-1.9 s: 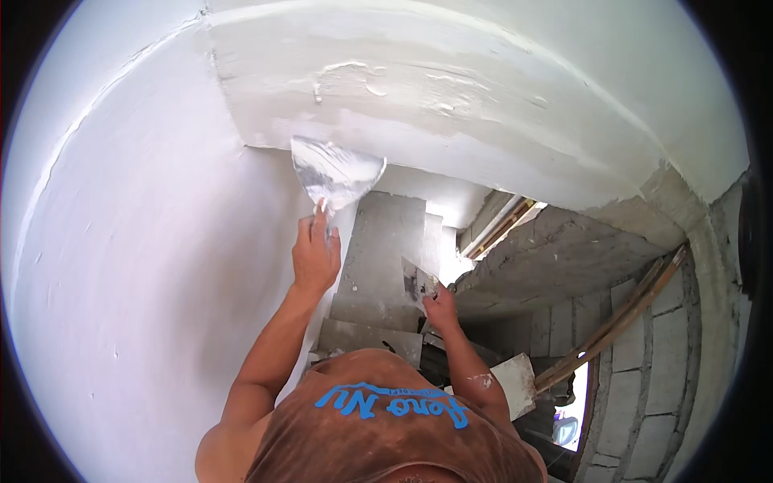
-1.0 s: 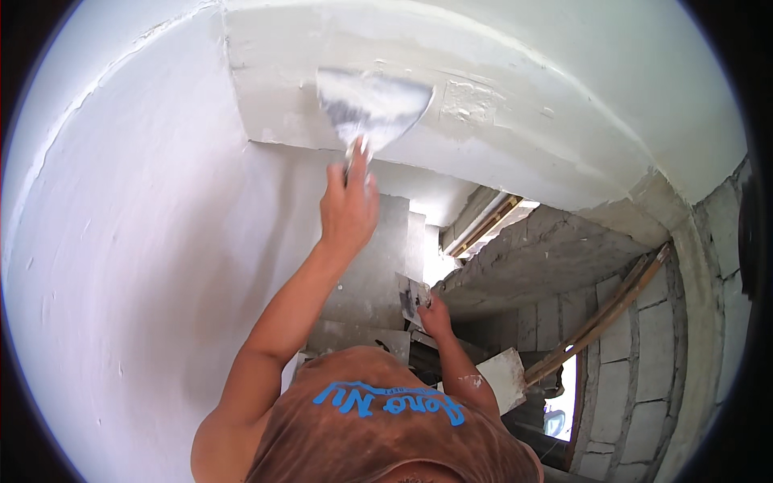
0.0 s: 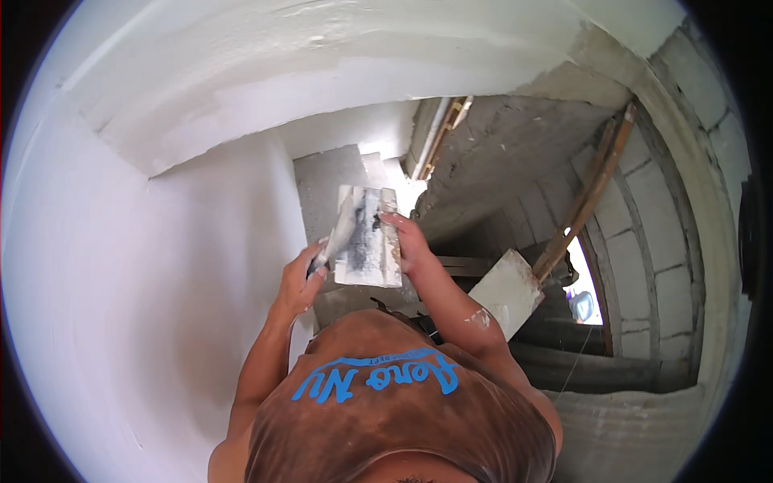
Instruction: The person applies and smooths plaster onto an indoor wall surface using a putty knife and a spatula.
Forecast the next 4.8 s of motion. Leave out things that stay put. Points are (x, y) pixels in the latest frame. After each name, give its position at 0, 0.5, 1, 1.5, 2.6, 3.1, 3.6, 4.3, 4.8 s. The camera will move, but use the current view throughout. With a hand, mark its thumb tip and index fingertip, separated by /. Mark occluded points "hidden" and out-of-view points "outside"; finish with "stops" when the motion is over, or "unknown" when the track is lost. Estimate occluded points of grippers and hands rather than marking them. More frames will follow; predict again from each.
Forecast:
wide putty knife with blue handle: (339, 235) (323, 235) (330, 231) (332, 223) (285, 226) (232, 250) (260, 240) (281, 197) (297, 203)
rectangular metal plastering spatula: (368, 237) (542, 101) (509, 79) (388, 60) (211, 91) (227, 180) (328, 184) (403, 86) (358, 33)
left hand: (320, 270)/(317, 242) (316, 268)/(315, 246) (320, 267)/(319, 247) (322, 258)/(321, 237) (291, 260)/(285, 238) (237, 275)/(244, 259) (248, 278)/(265, 265) (271, 236)/(264, 214) (289, 243)/(284, 221)
right hand: (382, 215)/(370, 216) (554, 102)/(554, 96) (497, 76)/(513, 65) (386, 81)/(409, 61) (200, 129)/(221, 89) (238, 200)/(230, 169) (344, 201)/(328, 179) (405, 118)/(400, 79) (348, 59)/(310, 34)

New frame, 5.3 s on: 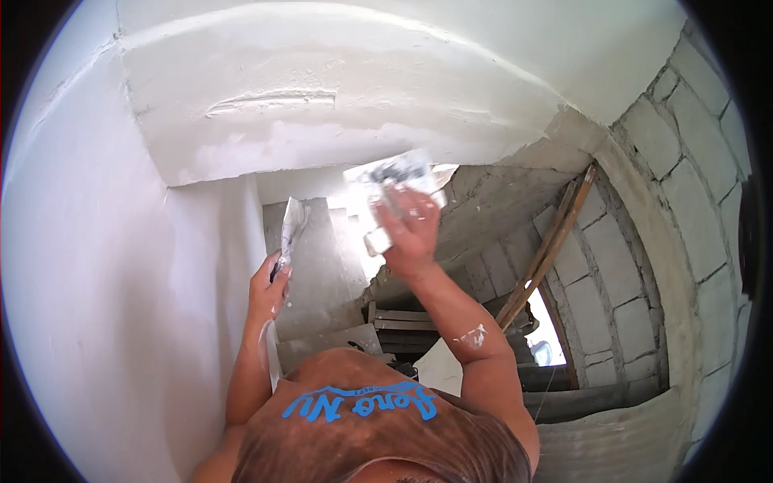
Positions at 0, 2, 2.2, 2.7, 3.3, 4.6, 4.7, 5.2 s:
wide putty knife with blue handle: (290, 233) (311, 253) (299, 254) (299, 252) (352, 232) (287, 139) (295, 167) (330, 298)
rectangular metal plastering spatula: (393, 193) (486, 128) (448, 194) (497, 148) (505, 184) (362, 288) (361, 287) (342, 276)
left hand: (287, 269)/(285, 254) (309, 280)/(307, 266) (296, 278)/(295, 267) (296, 276)/(296, 267) (338, 255)/(344, 253) (297, 193)/(283, 153) (307, 221)/(293, 185) (318, 336)/(317, 309)
right hand: (383, 215)/(373, 196) (477, 150)/(467, 120) (442, 209)/(432, 185) (485, 166)/(480, 138) (503, 204)/(512, 183) (365, 288)/(361, 270) (369, 283)/(366, 268) (357, 258)/(339, 259)

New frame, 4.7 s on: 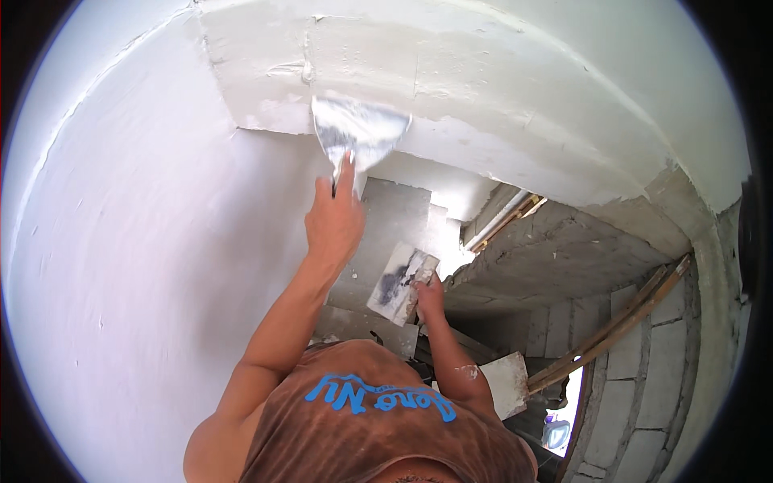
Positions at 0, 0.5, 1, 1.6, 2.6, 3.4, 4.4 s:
wide putty knife with blue handle: (355, 141) (352, 278) (322, 239) (310, 234) (271, 239) (338, 246) (338, 264)
rectangular metal plastering spatula: (402, 284) (380, 264) (253, 51) (317, 109) (412, 224) (475, 221) (605, 150)
left hand: (352, 196)/(347, 157) (325, 307)/(336, 282) (311, 271)/(309, 251) (305, 268)/(301, 248) (246, 272)/(267, 260) (321, 276)/(326, 256) (319, 286)/(326, 270)
right hand: (411, 283)/(416, 268) (401, 253)/(385, 247) (290, 80)/(245, 29) (305, 122)/(283, 100) (418, 241)/(420, 225) (500, 223)/(499, 206) (591, 158)/(606, 155)

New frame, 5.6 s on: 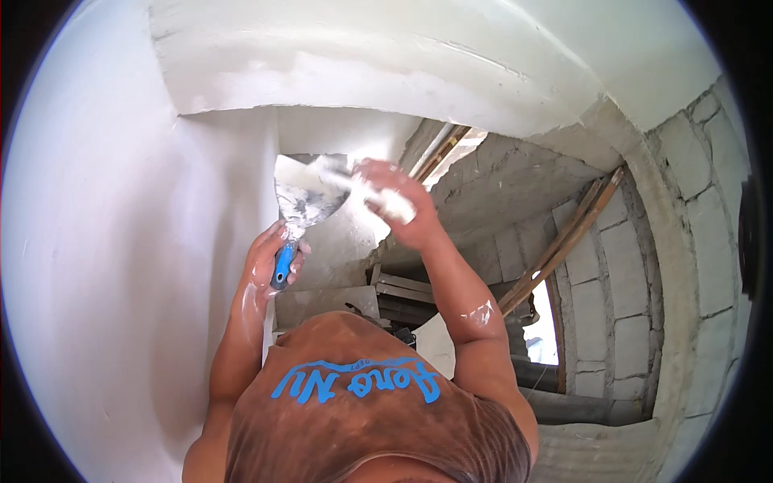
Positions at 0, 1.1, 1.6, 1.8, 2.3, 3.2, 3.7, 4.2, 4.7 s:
wide putty knife with blue handle: (301, 210) (337, 234) (345, 236) (342, 233) (333, 235) (326, 237) (331, 238) (304, 234) (293, 234)
rectangular metal plastering spatula: (368, 192) (552, 138) (479, 179) (503, 151) (483, 147) (441, 167) (481, 42) (440, 74) (350, 168)
left hand: (284, 229)/(297, 227) (306, 254)/(323, 254) (313, 250)/(329, 249) (311, 251)/(326, 249) (304, 252)/(317, 252) (299, 256)/(311, 252) (303, 258)/(317, 256) (279, 258)/(292, 253) (271, 259)/(283, 253)
right hand: (367, 205)/(361, 183) (551, 160)/(547, 125) (481, 193)/(466, 169) (501, 177)/(494, 142) (479, 163)/(466, 136) (438, 180)/(423, 151) (474, 53)/(454, 22) (436, 89)/(409, 49) (378, 183)/(358, 156)

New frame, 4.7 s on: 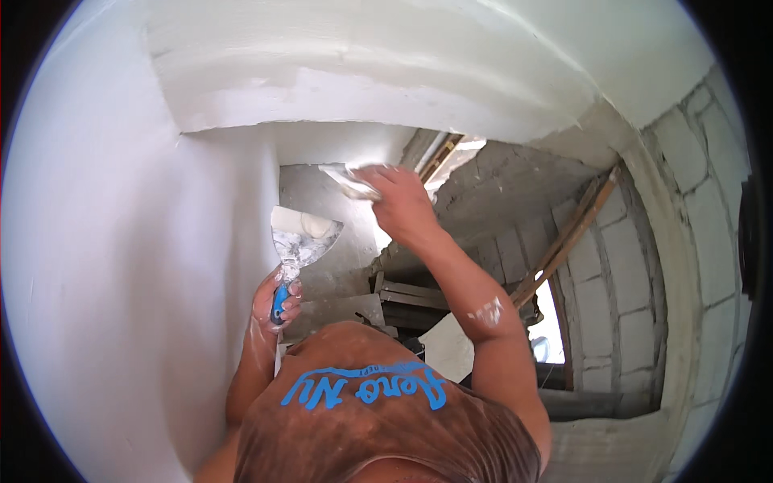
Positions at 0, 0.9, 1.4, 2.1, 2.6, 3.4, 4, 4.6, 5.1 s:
wide putty knife with blue handle: (297, 248) (309, 253) (271, 241) (273, 259) (275, 260) (270, 257) (275, 256) (272, 253) (277, 261)
rectangular metal plastering spatula: (353, 182) (361, 221) (376, 1) outside (298, 84) (343, 118) (324, 219) outside (278, 131)
left hand: (276, 273)/(288, 267) (290, 271)/(302, 265) (252, 273)/(265, 265) (259, 286)/(272, 281) (261, 285)/(274, 279) (258, 282)/(273, 274) (261, 279)/(273, 272) (261, 284)/(272, 273) (267, 289)/(278, 282)
right hand: (382, 197)/(361, 170) (381, 243)/(363, 225) (384, 24)/outside (309, 9)/outside (293, 98)/(266, 68) (352, 158)/(343, 152) (337, 229)/(315, 217) (232, 4)/outside (258, 148)/(250, 134)

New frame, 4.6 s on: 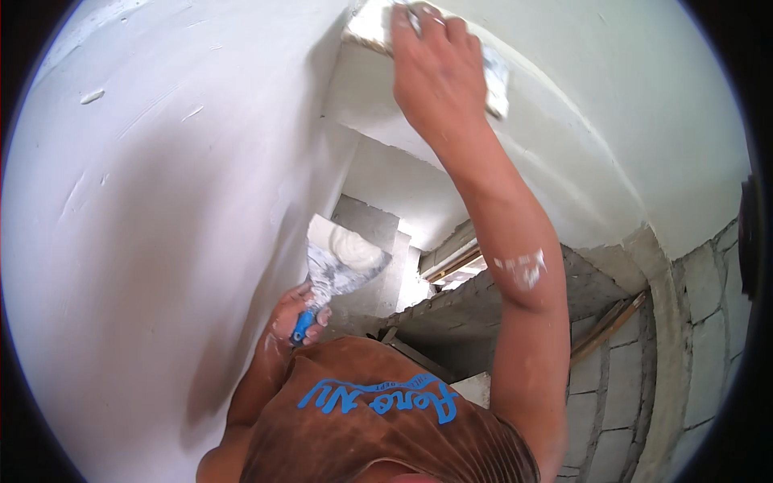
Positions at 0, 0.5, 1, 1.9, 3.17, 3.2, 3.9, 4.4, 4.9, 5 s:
wide putty knife with blue handle: (333, 272) (331, 281) (339, 284) (344, 294) (312, 280) (313, 280) (314, 276) (307, 276) (369, 267) (366, 261)
rectangular metal plastering spatula: (429, 52) (379, 170) (396, 57) (605, 265) (604, 256) (601, 252) (483, 124) (449, 214) (442, 305) (418, 300)
left hand: (312, 295)/(324, 289) (312, 301)/(323, 300) (317, 300)/(331, 298) (318, 300)/(329, 303) (287, 287)/(298, 291) (288, 287)/(298, 291) (289, 284)/(296, 290) (281, 285)/(292, 289) (347, 271)/(359, 275) (338, 263)/(348, 266)
right hand: (413, 51)/(408, 14) (357, 177)/(353, 161) (398, 86)/(366, 77) (596, 280)/(607, 256) (608, 249)/(617, 250) (608, 246)/(614, 247) (457, 151)/(496, 135) (451, 227)/(465, 215) (434, 321)/(447, 302) (418, 322)/(422, 301)

